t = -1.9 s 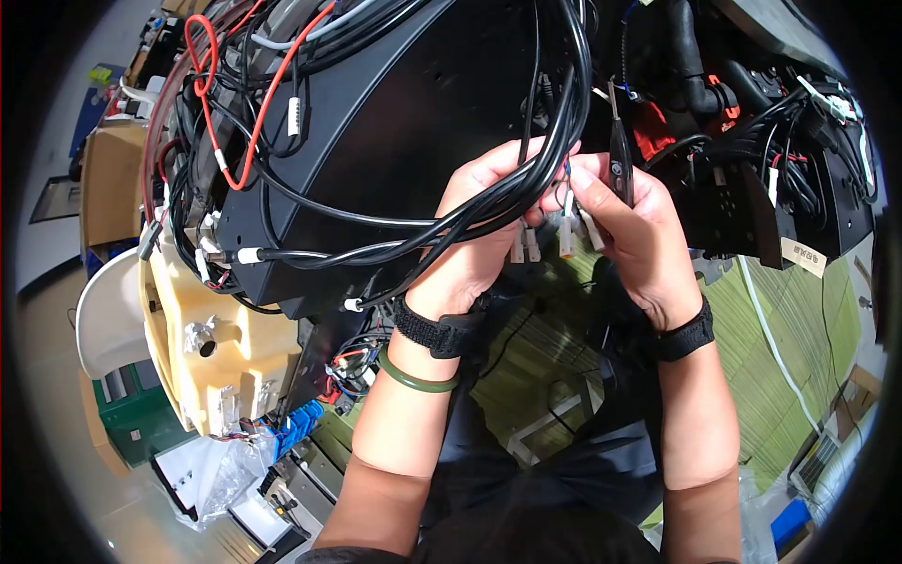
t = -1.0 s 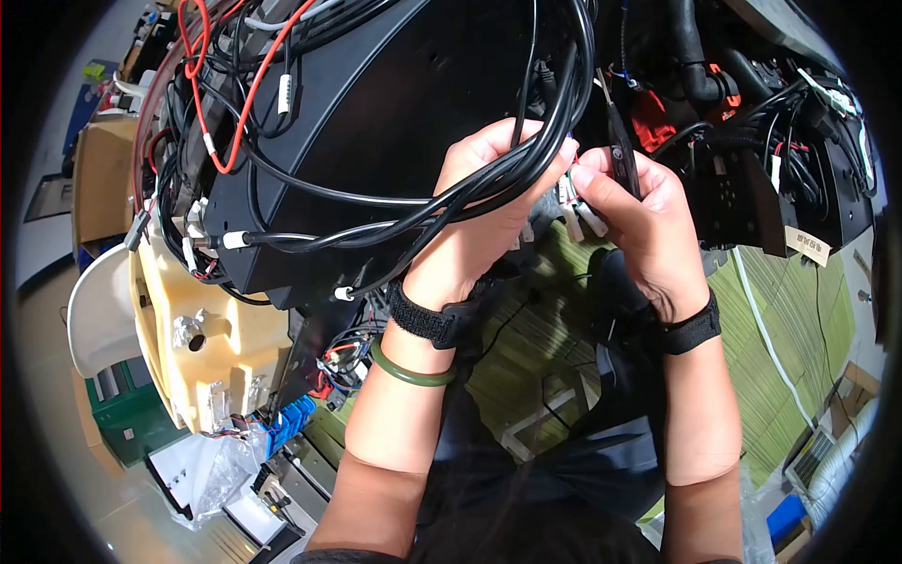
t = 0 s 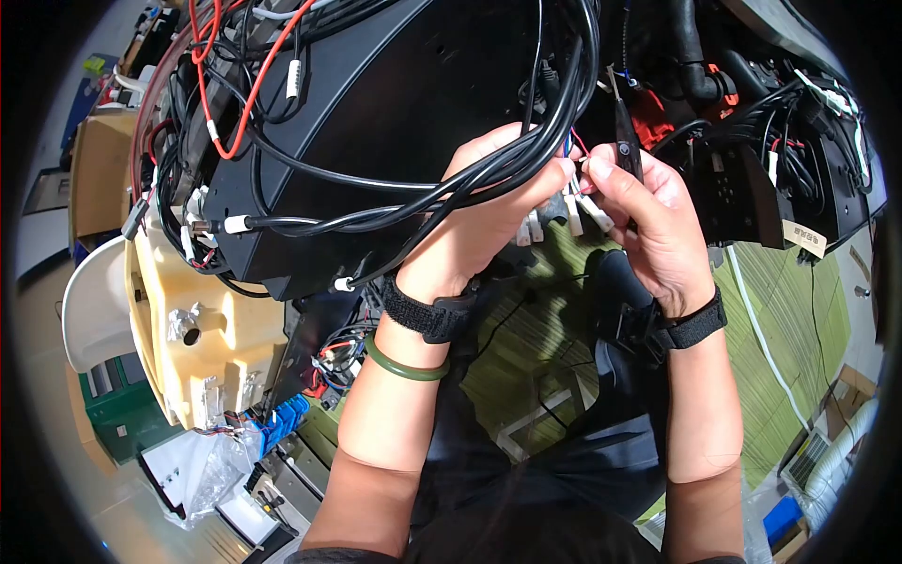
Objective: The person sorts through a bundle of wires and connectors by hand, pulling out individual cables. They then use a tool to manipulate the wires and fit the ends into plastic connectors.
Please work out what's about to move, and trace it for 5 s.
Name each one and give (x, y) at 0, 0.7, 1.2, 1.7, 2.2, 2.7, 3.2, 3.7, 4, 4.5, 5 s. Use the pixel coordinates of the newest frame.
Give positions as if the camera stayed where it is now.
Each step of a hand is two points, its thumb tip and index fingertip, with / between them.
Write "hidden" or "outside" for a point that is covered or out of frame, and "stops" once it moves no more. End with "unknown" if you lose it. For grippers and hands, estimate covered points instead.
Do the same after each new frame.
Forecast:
black-handled probe tool with metal tip: (624, 138) (630, 138) (614, 152) (613, 155) (615, 155) (621, 152) (629, 153) (631, 151) (632, 151) (630, 151) (629, 160)
left hand: (572, 166)/(567, 144) (569, 167)/(567, 147) (558, 161)/(561, 145) (559, 157)/(563, 148) (550, 155)/(563, 146) (548, 146)/(554, 156) (544, 142)/(557, 156) (544, 146)/(562, 144) (542, 142)/(557, 146) (542, 140)/(554, 144) (535, 139)/(551, 137)
right hand: (602, 161)/(592, 169) (601, 165)/(588, 167) (586, 187)/(578, 181) (579, 197)/(573, 178) (593, 185)/(573, 175) (600, 178)/(579, 171) (600, 191)/(583, 171) unknown

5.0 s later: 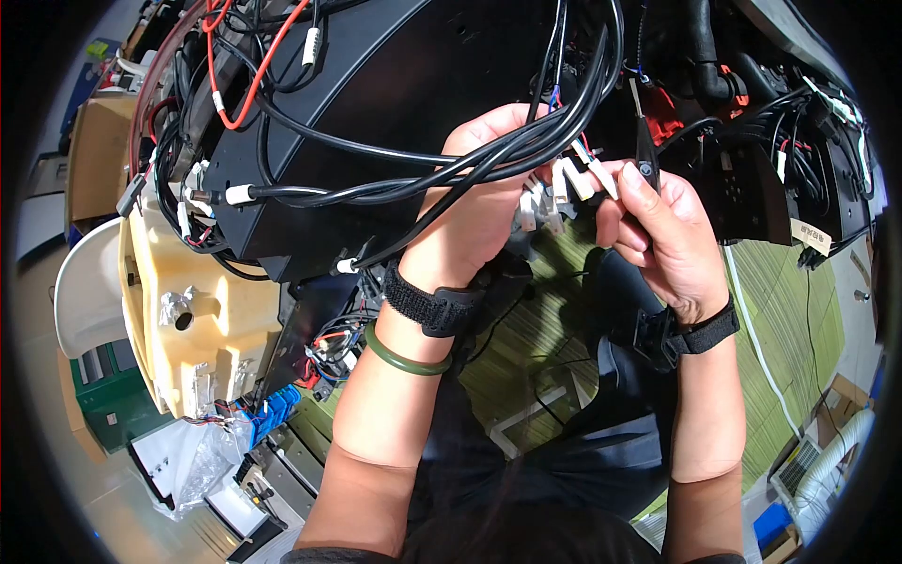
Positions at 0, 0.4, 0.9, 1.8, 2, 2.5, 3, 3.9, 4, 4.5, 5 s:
black-handled probe tool with metal tip: (645, 149) (652, 148) (640, 141) (625, 150) stops
left hand: (555, 123)/(570, 123) (557, 129)/(577, 130) (565, 135)/(578, 132) (586, 146)/(583, 121) (590, 152)/(585, 128) (575, 156)/(586, 133) (568, 136)/(583, 126) (578, 157)/(571, 130) (572, 164)/(573, 132) (570, 136)/(588, 133) (573, 143)/(590, 134)
right hand: (631, 162)/(590, 178) (637, 156)/(593, 186) (632, 153)/(597, 184) (602, 172)/(590, 174) (593, 183)/(588, 168) (590, 192)/(585, 166) (588, 193)/(588, 163) (595, 194)/(593, 164) (592, 192)/(590, 163) (600, 194)/(590, 160) (605, 195)/(591, 161)

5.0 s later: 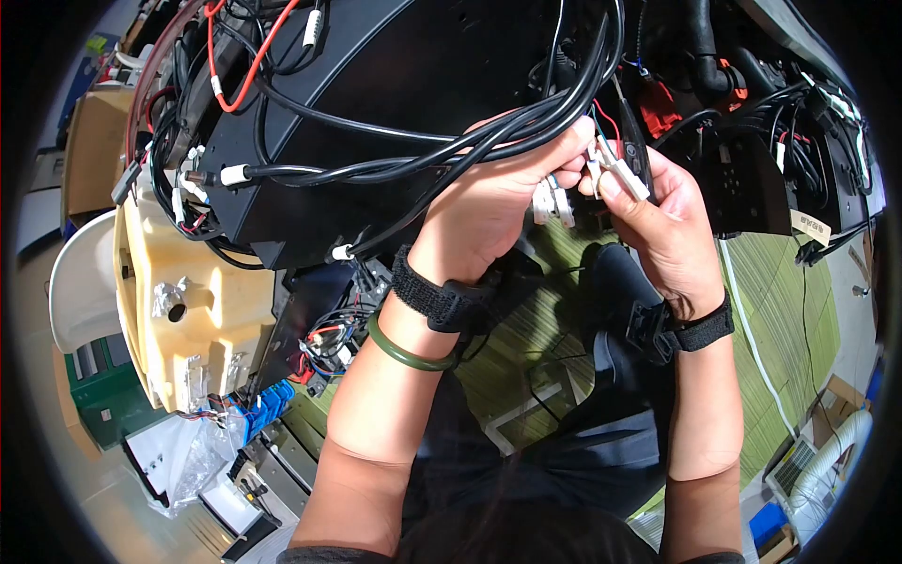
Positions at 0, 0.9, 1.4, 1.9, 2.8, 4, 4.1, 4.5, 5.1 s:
black-handled probe tool with metal tip: (631, 140) (640, 137) (650, 150) (643, 166) (637, 169) (641, 158) (643, 158) (641, 160) (647, 155)
bundle of thin wires with white plastic connectors: (586, 169) (591, 166) (573, 175) (553, 189) (559, 188) (568, 186) (572, 189) (567, 185) (563, 176)
left hand: (575, 129)/(591, 121) (566, 126)/(582, 118) (531, 113)/(564, 106) (535, 114)/(566, 105) (554, 136)/(573, 120) (573, 160)/(573, 117) (578, 168)/(578, 118) (570, 164)/(571, 117) (555, 146)/(562, 112)
right hand: (606, 182)/(592, 149) (626, 180)/(602, 143) (619, 193)/(615, 151) (582, 202)/(594, 193) (590, 202)/(581, 194) (601, 197)/(598, 196) (600, 197)/(599, 195) (611, 183)/(594, 182) (619, 181)/(592, 188)

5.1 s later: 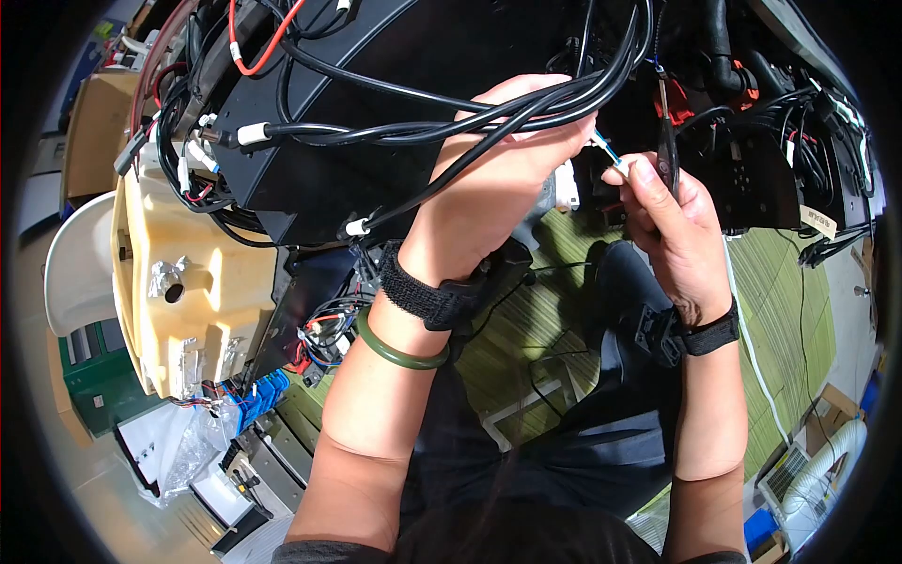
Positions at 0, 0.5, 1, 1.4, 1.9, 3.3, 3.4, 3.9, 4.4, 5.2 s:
black-handled probe tool with metal tip: (667, 144) (683, 143) (673, 140) (655, 136) (652, 134) (651, 134) (646, 135) (642, 145) (640, 147) (645, 139)
left hand: (582, 128)/(587, 97) (574, 108)/(577, 86) (581, 119)/(583, 94) (589, 125)/(587, 94) (581, 136)/(581, 109) (578, 139)/(587, 104) (576, 138)/(586, 102) (575, 140)/(582, 101) (577, 137)/(580, 99) (601, 136)/(594, 105)
right hand: (640, 167)/(613, 174) (660, 152)/(611, 158) (649, 147)/(608, 156) (620, 164)/(601, 165) (619, 159)/(601, 165) (626, 162)/(610, 164) (622, 163)/(606, 164) (592, 191)/(593, 171) (593, 190)/(592, 166) (601, 177)/(600, 159)

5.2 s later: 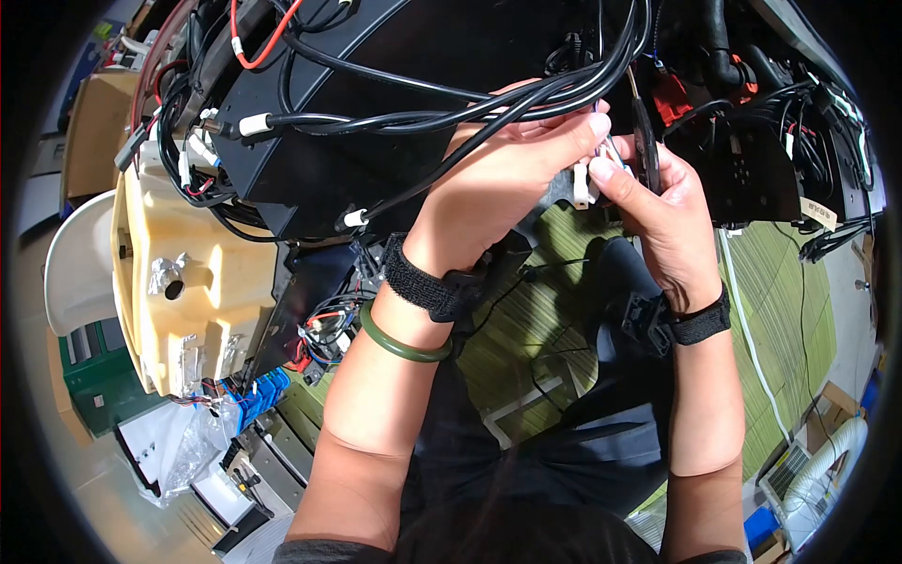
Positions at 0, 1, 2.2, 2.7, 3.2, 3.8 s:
bundle of thin wires with white plastic connectors: (598, 158) (605, 155) (610, 152) stops
left hand: (601, 127)/(593, 98) (590, 124)/(592, 97) (591, 127)/(598, 102) (615, 153)/(611, 111) (608, 133)/(606, 108) (603, 126)/(608, 108)
right hand: (601, 168)/(599, 152) (616, 157)/(597, 160) (616, 166)/(595, 157) (621, 160)/(603, 157) (618, 162)/(603, 148) (615, 171)/(603, 148)

